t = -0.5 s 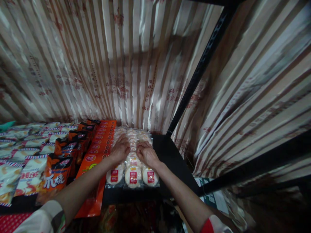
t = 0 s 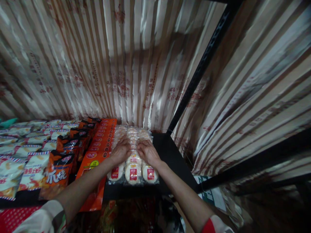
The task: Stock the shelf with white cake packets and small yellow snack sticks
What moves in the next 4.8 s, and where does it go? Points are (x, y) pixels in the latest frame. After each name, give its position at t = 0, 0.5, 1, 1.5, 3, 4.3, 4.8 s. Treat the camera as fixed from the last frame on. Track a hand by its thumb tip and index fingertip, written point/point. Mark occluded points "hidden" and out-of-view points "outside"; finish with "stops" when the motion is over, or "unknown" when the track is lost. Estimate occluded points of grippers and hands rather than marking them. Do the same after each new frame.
left hand: (130, 152)/(131, 151) (130, 152)/(130, 152) (130, 152)/(131, 152) (129, 151)/(131, 151) (138, 177)/(142, 173) (139, 128)/(141, 129) (139, 127)/(140, 129)
right hand: (139, 151)/(138, 151) (139, 160)/(139, 160) (139, 163)/(141, 162) (140, 158)/(140, 161) (152, 147)/(149, 145) (149, 129)/(148, 132) unknown

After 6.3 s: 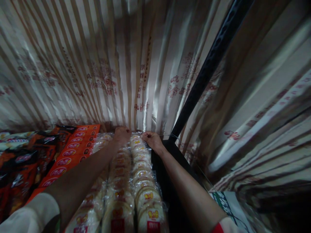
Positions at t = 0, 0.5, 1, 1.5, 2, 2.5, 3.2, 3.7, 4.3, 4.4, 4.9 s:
left hand: (129, 131)/(130, 133) (130, 134)/(130, 135) (130, 135)/(130, 137) (129, 135)/(130, 137) (132, 134)/(131, 136) (131, 138)/(133, 141) (132, 138)/(133, 140) (132, 138)/(133, 140) (136, 145)/(137, 146) stops
right hand: (141, 136)/(141, 138) (140, 135)/(141, 137) (147, 137)/(149, 142) (143, 141)/(145, 143) (143, 139)/(145, 141) (148, 137)/(148, 141) (147, 149)/(148, 152) (146, 144)/(146, 147) (150, 147)/(151, 152) (148, 152)/(151, 159) (147, 153)/(148, 158)

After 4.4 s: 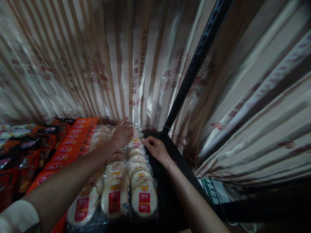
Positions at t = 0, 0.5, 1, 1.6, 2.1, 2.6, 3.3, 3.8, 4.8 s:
left hand: (132, 133)/(134, 136) (132, 133)/(133, 136) (135, 141)/(135, 141) (135, 141)/(137, 143) (134, 140)/(135, 144) (134, 146)/(135, 147) (133, 145)/(135, 147) (133, 148)/(134, 147) (135, 156)/(136, 158)
right hand: (143, 140)/(145, 146) (142, 141)/(143, 145) (141, 139)/(143, 144) (143, 150)/(145, 153) (143, 146)/(144, 149) (144, 145)/(146, 148) (144, 156)/(146, 159) (145, 151)/(145, 155) (145, 165)/(148, 168)

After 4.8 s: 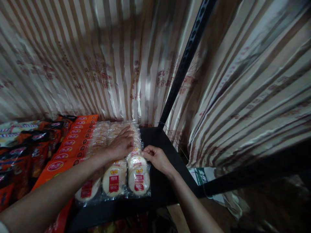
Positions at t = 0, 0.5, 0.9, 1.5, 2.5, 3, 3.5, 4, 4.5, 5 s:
white rice cake packet: (139, 181) (139, 181) (139, 181) (139, 178) (138, 172) stops
left hand: (133, 146)/(133, 148) (135, 150)/(133, 148) (133, 150)/(132, 149) (133, 151)/(132, 148) (133, 148)/(133, 148) (138, 192)/(146, 180) (131, 194)/(141, 177) (129, 196)/(138, 177) (136, 192)/(141, 173) (115, 141)/(113, 130)
right hand: (141, 153)/(144, 156) (141, 151)/(143, 154) (145, 154)/(148, 160) (143, 162)/(144, 167) (145, 158)/(143, 160) (145, 159)/(142, 160) (144, 169)/(147, 155) (142, 169)/(147, 154) (144, 167)/(147, 151) (127, 136)/(128, 127)

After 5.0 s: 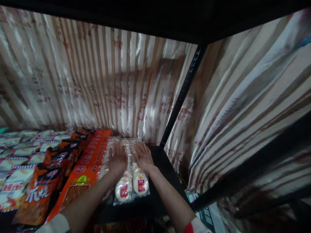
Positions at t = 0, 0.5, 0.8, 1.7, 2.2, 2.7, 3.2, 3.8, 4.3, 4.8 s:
left hand: (125, 155)/(124, 146) (123, 146)/(122, 140) (122, 148)/(122, 142) (145, 176)/(145, 161) (145, 176)/(144, 161) (144, 176)/(143, 161) (142, 176)/(141, 161) (142, 176)/(142, 161) (142, 176)/(142, 163) (143, 177)/(140, 159)
right hand: (134, 152)/(135, 145) (128, 146)/(129, 141) (127, 147)/(127, 143) (147, 141)/(143, 139) (143, 142)/(141, 140) (144, 141)/(141, 139) (143, 141)/(140, 139) (139, 142)/(140, 139) (127, 148)/(127, 143) (128, 145)/(128, 141)

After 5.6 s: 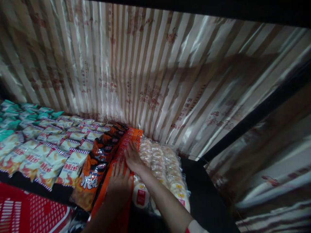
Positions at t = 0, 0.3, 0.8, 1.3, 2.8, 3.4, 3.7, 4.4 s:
left hand: (130, 177)/(130, 165) (134, 180)/(133, 169) (133, 183)/(135, 170) (134, 184)/(136, 171) unknown
right hand: (125, 150)/(127, 143) (124, 149)/(128, 142) (125, 148)/(130, 142) (126, 143)/(131, 139) outside outside outside outside/(123, 216)

